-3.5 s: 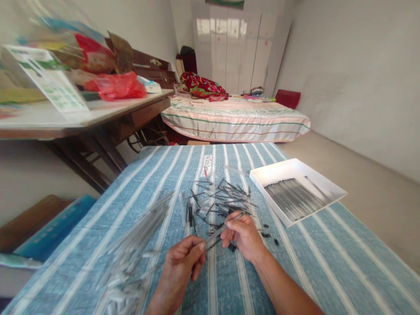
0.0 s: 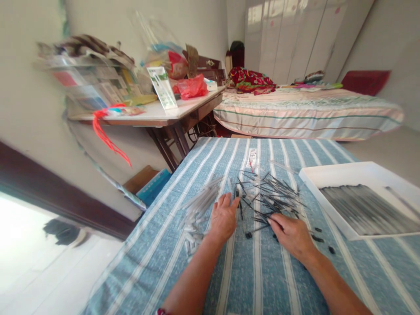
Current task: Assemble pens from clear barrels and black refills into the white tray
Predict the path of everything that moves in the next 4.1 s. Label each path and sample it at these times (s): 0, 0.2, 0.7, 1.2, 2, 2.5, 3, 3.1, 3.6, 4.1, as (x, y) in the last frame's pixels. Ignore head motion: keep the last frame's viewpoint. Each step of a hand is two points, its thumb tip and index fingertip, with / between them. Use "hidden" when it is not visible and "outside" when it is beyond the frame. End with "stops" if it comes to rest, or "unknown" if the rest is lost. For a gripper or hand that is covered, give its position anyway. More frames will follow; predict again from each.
left hand: (231, 212)/(239, 200) (232, 213)/(236, 208) (232, 225)/(240, 220) (232, 217)/(238, 217) (234, 216)/(239, 221) (235, 215)/(239, 219) (238, 216)/(241, 218) (239, 216)/(241, 221) (239, 216)/(243, 219) (242, 218)/(245, 222)
right hand: (271, 221)/(269, 225) (272, 220)/(270, 223) (271, 220)/(271, 223) (271, 221)/(270, 224) (267, 228)/(264, 228) (273, 230)/(273, 234) (272, 224)/(271, 228) (272, 225)/(271, 229) (275, 225)/(272, 227) (276, 223)/(273, 225)

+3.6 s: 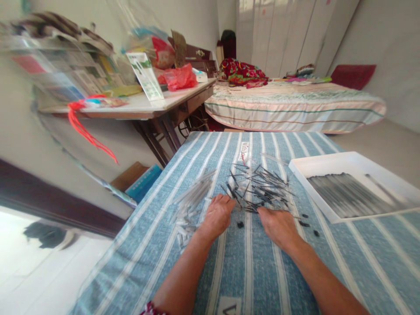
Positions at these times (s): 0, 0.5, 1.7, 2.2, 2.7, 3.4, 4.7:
clear pen barrel: hidden hidden (239, 212) (240, 212) (226, 203) (226, 206) (240, 214)
small black pen end cap: hidden hidden hidden hidden hidden (248, 216) (255, 208)
left hand: (230, 209)/(234, 211) (233, 210)/(236, 213) (238, 220)/(240, 224) (243, 222)/(246, 223) (235, 205)/(233, 203) (238, 209)/(237, 209) (249, 220)/(248, 220)
right hand: (264, 215)/(262, 217) (266, 213)/(263, 215) (265, 211)/(260, 210) (259, 215)/(252, 210) (246, 228)/(243, 226) (250, 218)/(248, 219) (258, 209)/(256, 206)

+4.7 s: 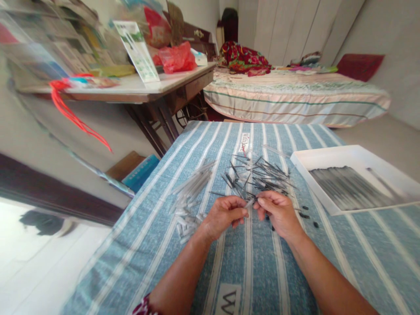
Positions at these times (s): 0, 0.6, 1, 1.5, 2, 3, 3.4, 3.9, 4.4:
clear pen barrel: (248, 206) (249, 207) (249, 208) (249, 208) (248, 207) (252, 210) (253, 213) stops
left hand: (250, 212)/(249, 211) (248, 214)/(248, 217) (248, 216)/(248, 217) (248, 216)/(248, 216) (249, 214)/(248, 216) (250, 218)/(250, 217) (251, 223)/(251, 221) stops
right hand: (259, 200)/(257, 198) (259, 202)/(257, 200) (259, 203)/(257, 201) (259, 203)/(258, 202) (263, 202)/(262, 201) (259, 204)/(259, 206) (257, 211)/(259, 214) (255, 210)/(256, 214) (254, 206)/(262, 223)

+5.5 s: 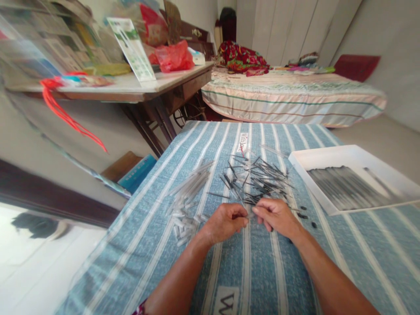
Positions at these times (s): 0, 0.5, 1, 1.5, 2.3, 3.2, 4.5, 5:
clear pen barrel: (251, 214) (252, 213) (250, 211) (251, 209) (250, 202) (273, 181) (292, 207) hidden
left hand: (248, 223)/(248, 223) (247, 221)/(247, 222) (245, 215)/(248, 219) (247, 213)/(246, 221) (246, 203)/(244, 206) (236, 190)/(232, 188) (209, 247)/(211, 253) (192, 206)/(196, 201)
right hand: (254, 209)/(259, 219) (254, 209)/(257, 216) (254, 206)/(261, 220) (256, 202)/(262, 215) (255, 190)/(259, 206) (274, 191)/(278, 194) (288, 211)/(288, 215) (259, 216)/(263, 224)

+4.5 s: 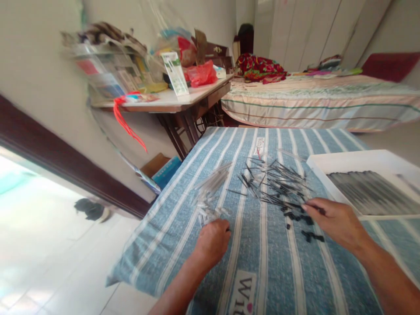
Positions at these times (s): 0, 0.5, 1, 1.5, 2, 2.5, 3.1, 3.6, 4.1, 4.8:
clear pen barrel: hidden hidden hidden hidden hidden (253, 193) (257, 196) (263, 199) (252, 184) (260, 193)
left hand: (229, 232)/(230, 238) (215, 195)/(218, 193) (217, 186)/(220, 188) (222, 187)/(224, 188) (232, 187)/(234, 188) (250, 195)/(254, 197) (252, 201)/(256, 204) (265, 204)/(262, 203) (254, 189)/(253, 187) (263, 198)/(261, 197)
right hand: (305, 207)/(305, 212) (275, 210)/(279, 218) (278, 202)/(274, 204) (279, 198)/(279, 201) (275, 195)/(275, 200) (280, 194)/(273, 190) (278, 195)/(271, 192) (279, 199)/(269, 191) (290, 195)/(285, 195) (284, 197)/(279, 197)

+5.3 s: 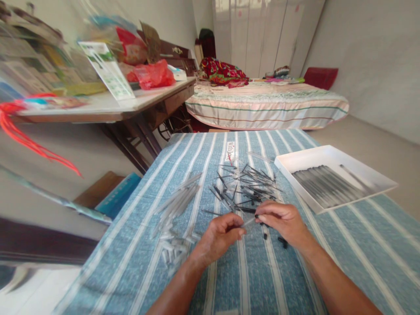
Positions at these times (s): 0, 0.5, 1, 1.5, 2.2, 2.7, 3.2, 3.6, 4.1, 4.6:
left hand: (246, 231)/(244, 233) (245, 232)/(244, 233) (243, 236)/(244, 236) (241, 238)/(244, 240) (241, 239)/(243, 240) (241, 238)/(242, 239) (241, 240)/(242, 239) stops
right hand: (261, 218)/(256, 218) (261, 218)/(257, 218) (257, 223)/(254, 226) (256, 224)/(253, 225) (256, 225)/(256, 232) (256, 226)/(255, 231) (255, 227)/(257, 234) (253, 224)/(260, 236) (254, 227)/(258, 233) (254, 222)/(265, 236)

